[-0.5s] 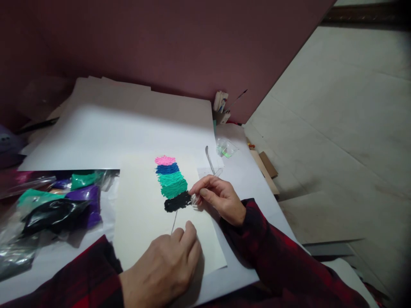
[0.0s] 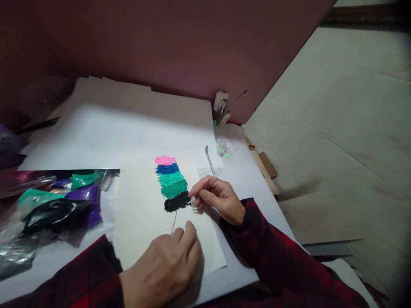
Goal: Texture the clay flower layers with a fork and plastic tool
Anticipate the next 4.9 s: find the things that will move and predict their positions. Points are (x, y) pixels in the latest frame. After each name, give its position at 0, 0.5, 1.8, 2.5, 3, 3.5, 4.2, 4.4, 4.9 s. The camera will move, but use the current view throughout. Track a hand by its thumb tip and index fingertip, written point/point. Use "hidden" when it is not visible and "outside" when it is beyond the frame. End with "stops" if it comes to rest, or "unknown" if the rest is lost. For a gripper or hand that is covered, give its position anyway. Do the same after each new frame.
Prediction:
clear plastic fork: (204, 187) (206, 186) (207, 185) (205, 186) (206, 184) (209, 182) (206, 185) (206, 185) (211, 182)
right hand: (200, 191)/(194, 194) (202, 189)/(195, 191) (202, 187)/(198, 189) (199, 189)/(195, 192) (201, 186)/(197, 187) (204, 186)/(200, 187) (201, 187)/(198, 190) (202, 188)/(199, 190) (207, 180)/(201, 188)

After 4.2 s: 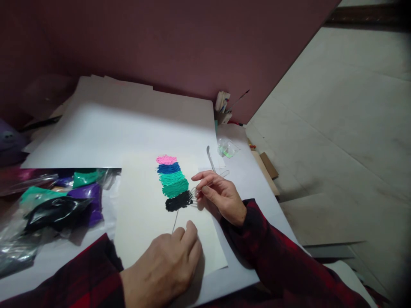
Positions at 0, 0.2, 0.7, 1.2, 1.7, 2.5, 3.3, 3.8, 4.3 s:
clear plastic fork: (207, 185) (208, 185) (213, 181) (208, 184) (206, 185) (201, 190) (204, 189) (205, 188) (207, 188)
right hand: (203, 187)/(199, 190) (204, 188)/(200, 190) (208, 180)/(203, 187) (204, 183)/(199, 191) (202, 187)/(197, 195) (196, 192)/(193, 204) (198, 191)/(195, 199) (198, 190)/(197, 199) (201, 188)/(198, 195)

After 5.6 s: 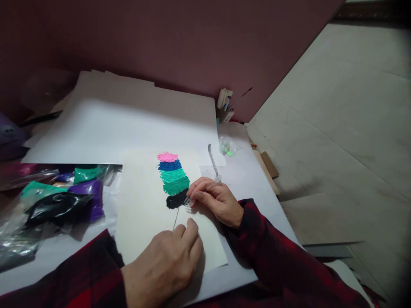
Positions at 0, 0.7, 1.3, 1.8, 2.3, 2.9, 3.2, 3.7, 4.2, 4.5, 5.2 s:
clear plastic fork: (202, 190) (204, 188) (204, 187) (205, 187) stops
right hand: (196, 192)/(193, 205) (199, 191)/(197, 204) (199, 189)/(195, 200) (199, 189)/(197, 201) (200, 188)/(198, 195) (200, 188)/(198, 199) (201, 188)/(199, 197) (205, 184)/(201, 191) (200, 188)/(196, 195) stops

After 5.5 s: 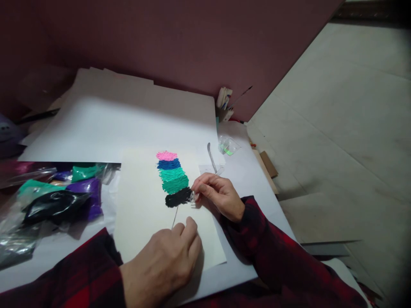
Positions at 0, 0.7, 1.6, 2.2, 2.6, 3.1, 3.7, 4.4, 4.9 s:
clear plastic fork: (205, 184) (212, 179) (213, 210) (142, 175) (152, 188) (148, 184) (148, 189) (146, 188) (155, 196)
left hand: (183, 244)/(191, 244) (183, 243)/(191, 244) (186, 221)/(207, 209) (161, 190)/(164, 189) (170, 195)/(169, 199) (171, 190)/(167, 187) (165, 185)/(164, 182) (168, 184)/(168, 181) (175, 197)/(173, 193)
right hand: (200, 185)/(196, 191) (211, 175)/(206, 181) (210, 220)/(206, 219) (211, 200)/(205, 196) (204, 189)/(202, 195) (200, 192)/(199, 198) stops

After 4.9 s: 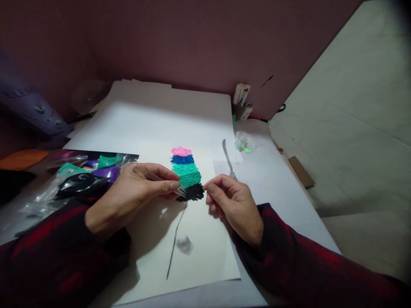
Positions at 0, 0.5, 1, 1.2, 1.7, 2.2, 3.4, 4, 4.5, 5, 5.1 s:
clear plastic fork: (162, 181) (162, 182) (163, 183) (164, 184) (162, 184) (160, 183) (153, 180) (152, 179) (154, 171) stops
left hand: (182, 184)/(180, 181) (182, 184)/(180, 184) (182, 184)/(180, 184) (184, 186)/(180, 185) (183, 187)/(179, 185) (180, 188)/(175, 184) (172, 188)/(169, 182) (172, 186)/(168, 180) (175, 178)/(170, 172) stops

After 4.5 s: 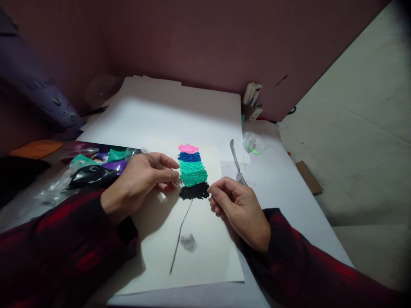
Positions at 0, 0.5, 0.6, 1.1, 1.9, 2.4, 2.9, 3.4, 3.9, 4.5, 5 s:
clear plastic fork: (163, 167) (164, 167) (164, 167) (163, 167) (163, 170) (164, 173) stops
left hand: (184, 175)/(179, 168) (185, 176)/(180, 171) (185, 176)/(180, 171) (186, 176)/(180, 170) (182, 179)/(178, 173) (183, 183)/(179, 177) stops

